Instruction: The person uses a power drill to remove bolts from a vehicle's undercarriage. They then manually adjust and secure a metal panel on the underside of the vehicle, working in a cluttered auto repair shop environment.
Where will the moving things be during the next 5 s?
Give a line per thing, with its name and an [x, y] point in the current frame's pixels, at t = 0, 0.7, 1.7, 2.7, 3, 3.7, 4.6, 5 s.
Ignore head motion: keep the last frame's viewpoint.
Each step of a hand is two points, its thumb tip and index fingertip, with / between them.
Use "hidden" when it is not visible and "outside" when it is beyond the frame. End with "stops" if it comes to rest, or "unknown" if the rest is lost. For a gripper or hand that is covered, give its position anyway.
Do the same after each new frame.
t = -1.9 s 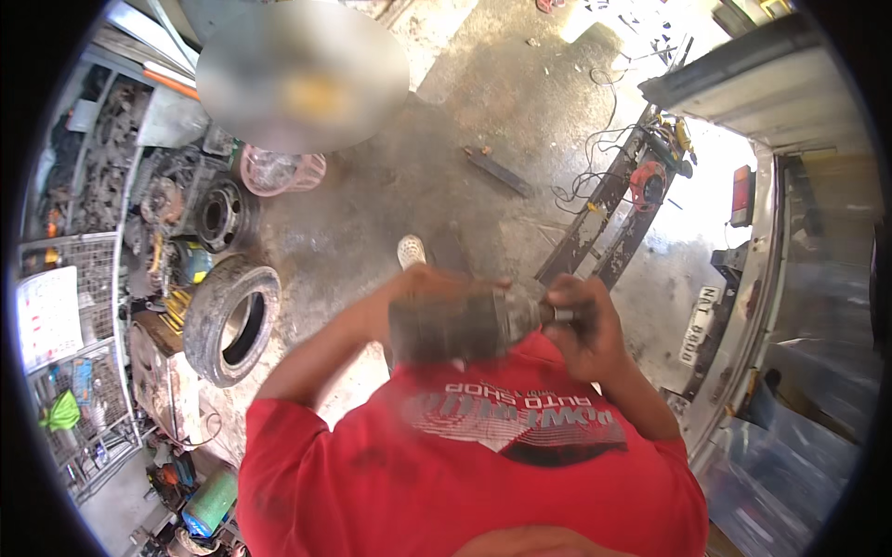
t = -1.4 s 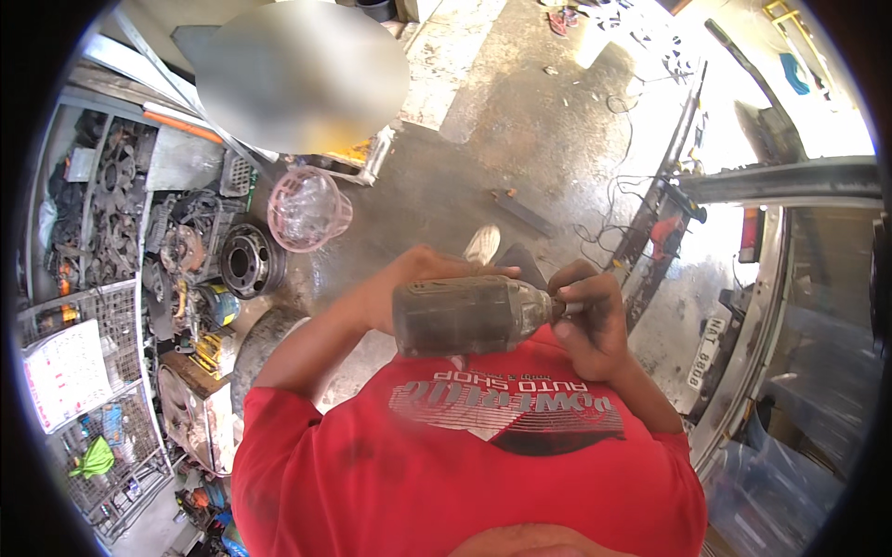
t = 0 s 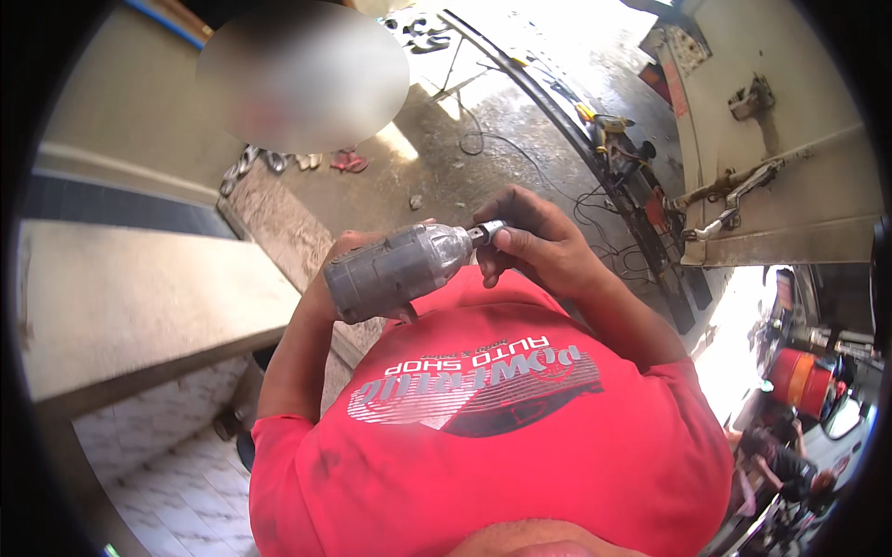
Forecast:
grey cordless impact wrench: [394, 272] [483, 33] [588, 21] outside outside [639, 14] [647, 30] [648, 32]
small chrome socket: [491, 231] [574, 43] [652, 37] [669, 25] [670, 20] [673, 28] [678, 38] [681, 41]
left hand: [417, 327]/[431, 237] [476, 60]/[511, 51] [567, 31]/[603, 42] outside/[652, 8] outside/[652, 8] [625, 14]/[649, 18] [652, 39]/[652, 41] [654, 41]/[654, 43]
right hand: [500, 234]/[483, 220] [566, 46]/[574, 36] [639, 33]/[652, 34] [666, 21]/[672, 29] [659, 16]/[672, 22] [668, 20]/[696, 41] [636, 72]/[655, 89] [639, 72]/[656, 93]

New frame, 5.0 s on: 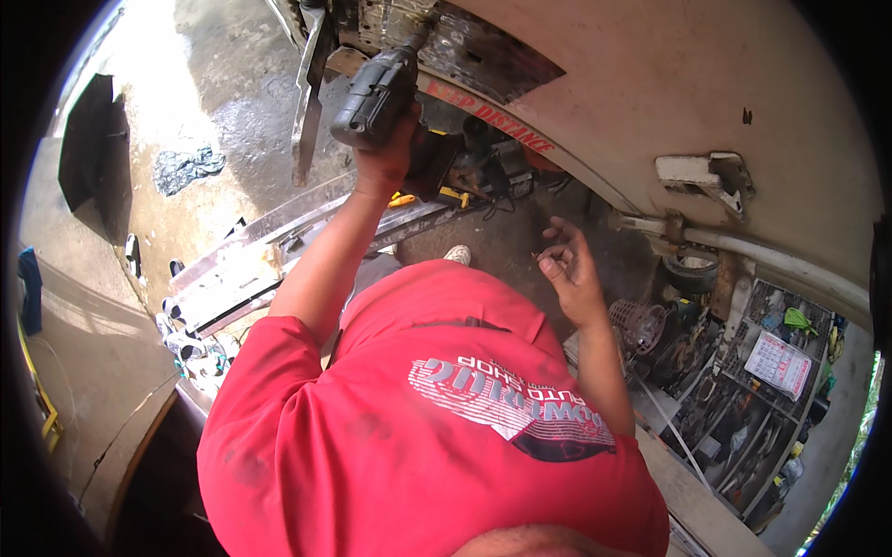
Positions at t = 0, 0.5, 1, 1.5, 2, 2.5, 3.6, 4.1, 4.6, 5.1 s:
small chrome socket: [421, 35] [422, 35] [423, 35] [423, 33] [422, 34] [421, 35] [408, 51] [411, 47] [428, 35] [426, 36]
right hand: [541, 262]/[554, 223] [544, 261]/[556, 221] [548, 265]/[562, 226] [550, 265]/[562, 226] [552, 266]/[565, 227] [553, 266]/[564, 227] [551, 265]/[561, 227] [492, 219]/[494, 177] [523, 234]/[527, 198] [531, 229]/[534, 196]

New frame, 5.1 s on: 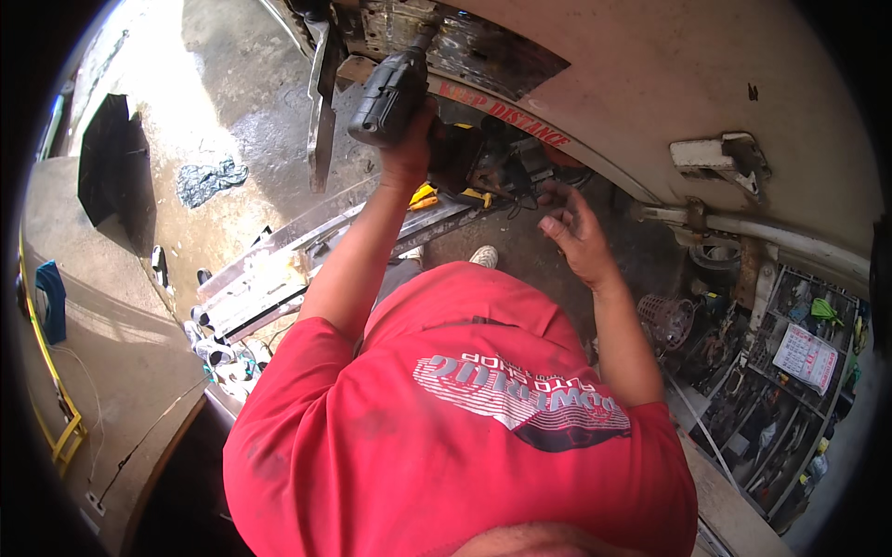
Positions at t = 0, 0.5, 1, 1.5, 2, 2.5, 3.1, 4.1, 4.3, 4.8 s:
left hand: [432, 103]/[430, 105] [430, 103]/[426, 101] [426, 105]/[422, 103] [422, 108]/[417, 103] [411, 107]/[406, 102] [419, 105]/[416, 106] [423, 105]/[423, 105] [441, 105]/[435, 103] [440, 104]/[437, 100] [433, 105]/[427, 104]
right hand: [545, 221]/[546, 188] [552, 225]/[556, 191] [556, 230]/[561, 197] [583, 236]/[588, 212] [583, 230]/[587, 207] [582, 234]/[586, 210] [578, 228]/[582, 205] [582, 232]/[586, 209] [581, 235]/[585, 211] [584, 244]/[587, 219]

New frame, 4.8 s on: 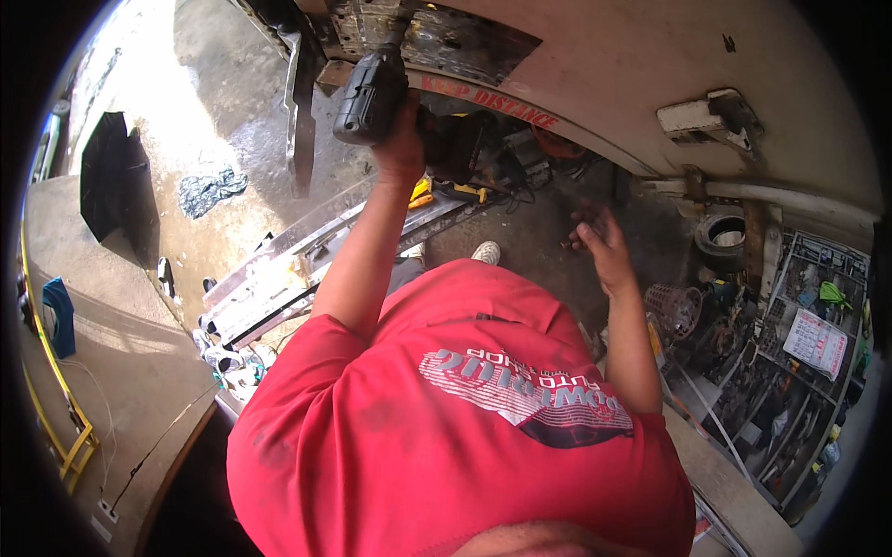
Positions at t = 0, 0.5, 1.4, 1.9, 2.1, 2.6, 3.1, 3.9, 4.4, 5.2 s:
left hand: [417, 96]/[411, 96] [414, 96]/[408, 95] [429, 100]/[413, 84] [429, 100]/[414, 87] [426, 102]/[411, 86] [419, 106]/[402, 83] [394, 106]/[386, 82] [410, 105]/[397, 81] [401, 106]/[391, 83] [389, 101]/[382, 76]
right hand: [581, 227]/[583, 203] [583, 225]/[586, 201] [582, 224]/[583, 199] [582, 230]/[583, 206] [583, 231]/[583, 207] [581, 226]/[581, 202] [581, 228]/[581, 205] [726, 240]/[729, 236] [772, 241]/[764, 217] [770, 253]/[763, 226]

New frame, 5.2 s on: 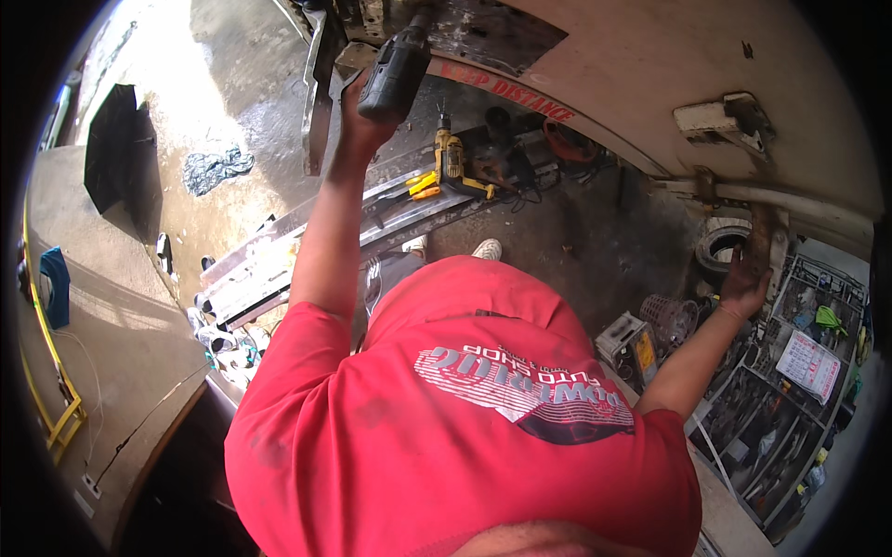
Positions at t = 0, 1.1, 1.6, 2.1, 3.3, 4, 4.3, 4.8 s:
grey cordless impact wrench: [394, 77] [385, 81] [379, 97] [518, 188] [590, 291] stops
small chrome socket: [422, 19] [417, 26] [411, 41] [512, 118] [610, 266] [615, 271] stops
left hand: [407, 88]/[403, 63] [414, 99]/[402, 72] [413, 118]/[403, 96] [497, 237]/[499, 148] [390, 20]/[387, 25] [418, 10]/[401, 16] [389, 9]/[393, 15] [402, 8]/outside
right hand: [772, 272]/[768, 245] [769, 283]/[763, 254] [745, 261]/[738, 236] [541, 160]/[500, 159] [609, 275]/[592, 274] [611, 281]/[600, 273] stops

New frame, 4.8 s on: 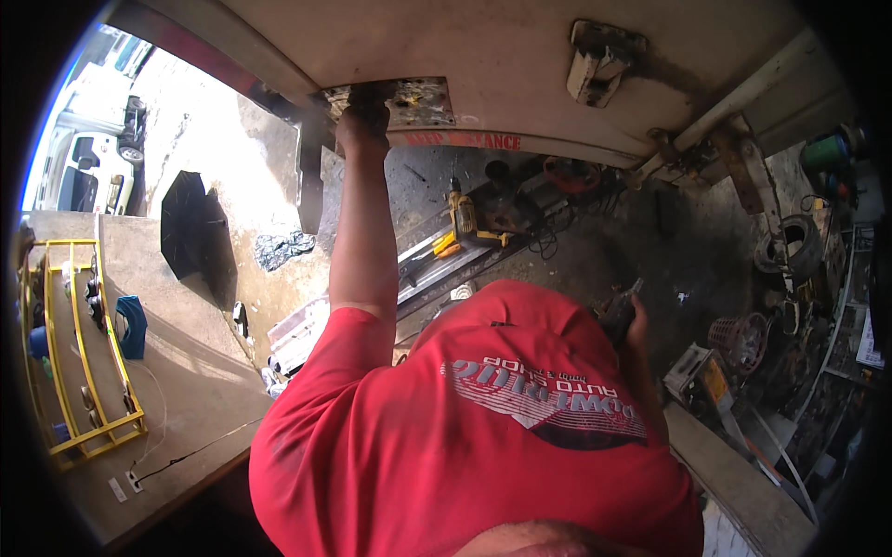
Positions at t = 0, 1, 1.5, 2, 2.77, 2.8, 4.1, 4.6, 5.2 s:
grey cordless impact wrench: [617, 315] [617, 317] [617, 316] [615, 317] [615, 316] [615, 315] [607, 302] [607, 352] [692, 389]
small chrome socket: [637, 285] [636, 288] [637, 287] [636, 289] [636, 286] [636, 286] [623, 273] [640, 327] [717, 371]
left hand: [356, 100]/[365, 89] [346, 100]/[360, 91] [343, 105]/[359, 93] [361, 104]/[363, 108] [350, 96]/[356, 91] [350, 96]/[356, 92] [376, 160]/[382, 164] [334, 204]/[318, 193] [738, 426]/[747, 425]
right hand: [637, 296]/[619, 291] [636, 299]/[619, 299] [636, 297]/[617, 298] [636, 299]/[616, 301] [634, 297]/[614, 298] [634, 297]/[614, 297] [623, 279]/[607, 281] [632, 334]/[621, 335] [710, 377]/[701, 376]

